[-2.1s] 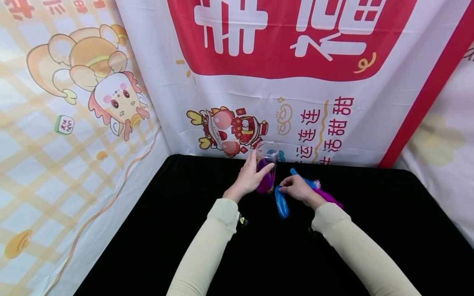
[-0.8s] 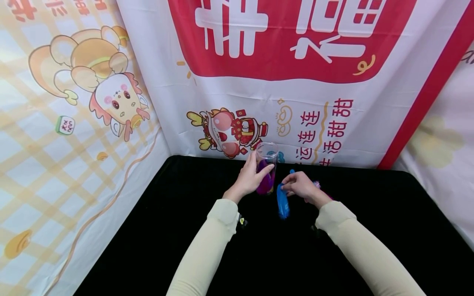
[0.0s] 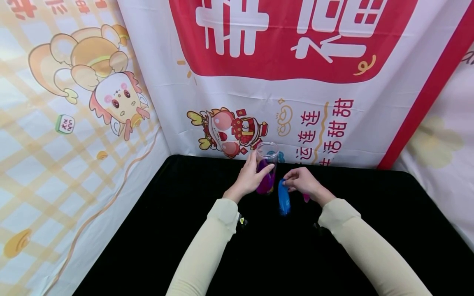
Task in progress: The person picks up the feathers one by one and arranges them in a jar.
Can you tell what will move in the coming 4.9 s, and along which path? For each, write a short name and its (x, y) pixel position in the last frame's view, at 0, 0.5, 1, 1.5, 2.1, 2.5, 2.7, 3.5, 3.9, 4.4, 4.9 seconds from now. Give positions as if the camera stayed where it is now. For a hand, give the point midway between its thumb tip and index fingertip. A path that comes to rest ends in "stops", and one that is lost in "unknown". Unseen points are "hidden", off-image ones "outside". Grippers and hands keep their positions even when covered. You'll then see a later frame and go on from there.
blue feather: (284, 198) (285, 196) (286, 193) (286, 191) (286, 189) (286, 187) (286, 186) (286, 183) (287, 181) (286, 178) (286, 173)
right hand: (279, 183) (280, 180) (282, 178) (283, 175) (283, 173) (284, 171) (284, 170) (285, 167) (285, 165) (284, 162) (285, 157)

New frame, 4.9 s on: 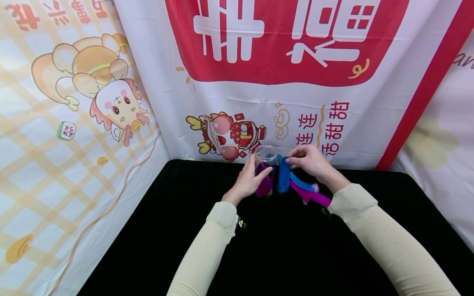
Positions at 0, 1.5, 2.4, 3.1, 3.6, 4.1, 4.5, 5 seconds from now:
blue feather: (284, 175) (283, 163) (282, 153) (280, 145) (278, 135) (275, 135) (275, 141) (272, 146)
right hand: (282, 159) (283, 147) (281, 136) (281, 127) (281, 118) (278, 120) (276, 127) (273, 132)

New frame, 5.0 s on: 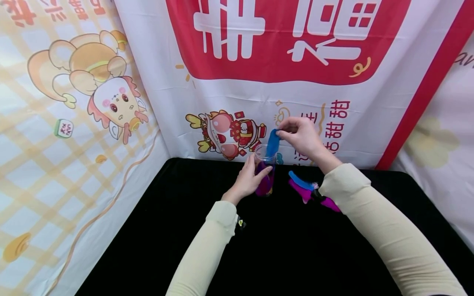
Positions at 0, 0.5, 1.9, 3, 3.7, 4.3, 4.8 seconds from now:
blue feather: (273, 146) (271, 151) (267, 160) (268, 175) stops
right hand: (273, 131) (271, 136) (263, 145) (267, 146) (276, 149) (283, 154) (290, 160)

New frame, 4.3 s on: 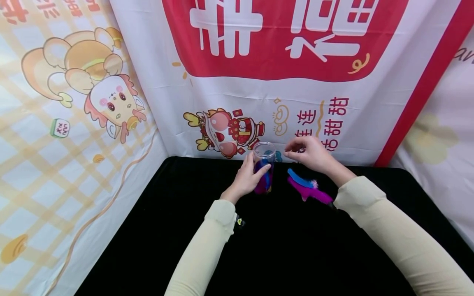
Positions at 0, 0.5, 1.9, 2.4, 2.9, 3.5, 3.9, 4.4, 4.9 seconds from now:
right hand: (281, 153) (289, 158) (303, 173) (306, 178) (308, 183) (311, 188) stops

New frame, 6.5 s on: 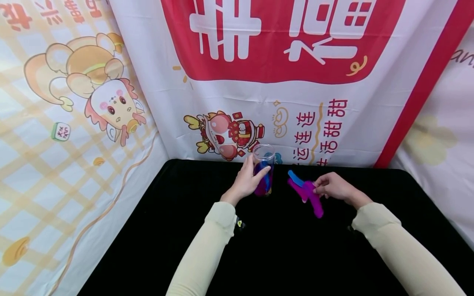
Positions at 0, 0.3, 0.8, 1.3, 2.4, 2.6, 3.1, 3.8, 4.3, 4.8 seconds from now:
magenta feather: (314, 199) (314, 197) (313, 194) (313, 191) (311, 184) (310, 183) (309, 177) (308, 171) (305, 167) (303, 164)
right hand: (309, 191) (310, 189) (309, 186) (309, 184) (308, 177) (307, 176) (306, 169) (307, 164) (304, 160) (302, 157)

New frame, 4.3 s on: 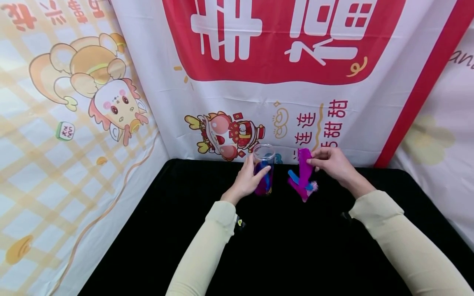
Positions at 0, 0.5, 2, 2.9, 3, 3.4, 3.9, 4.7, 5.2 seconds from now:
magenta feather: (305, 167) (303, 164) (294, 150) (286, 141) (285, 140) (281, 134) (276, 132) (270, 139) (269, 146)
right hand: (304, 160) (302, 158) (294, 143) (287, 134) (286, 133) (282, 128) (276, 125) (269, 133) (267, 139)

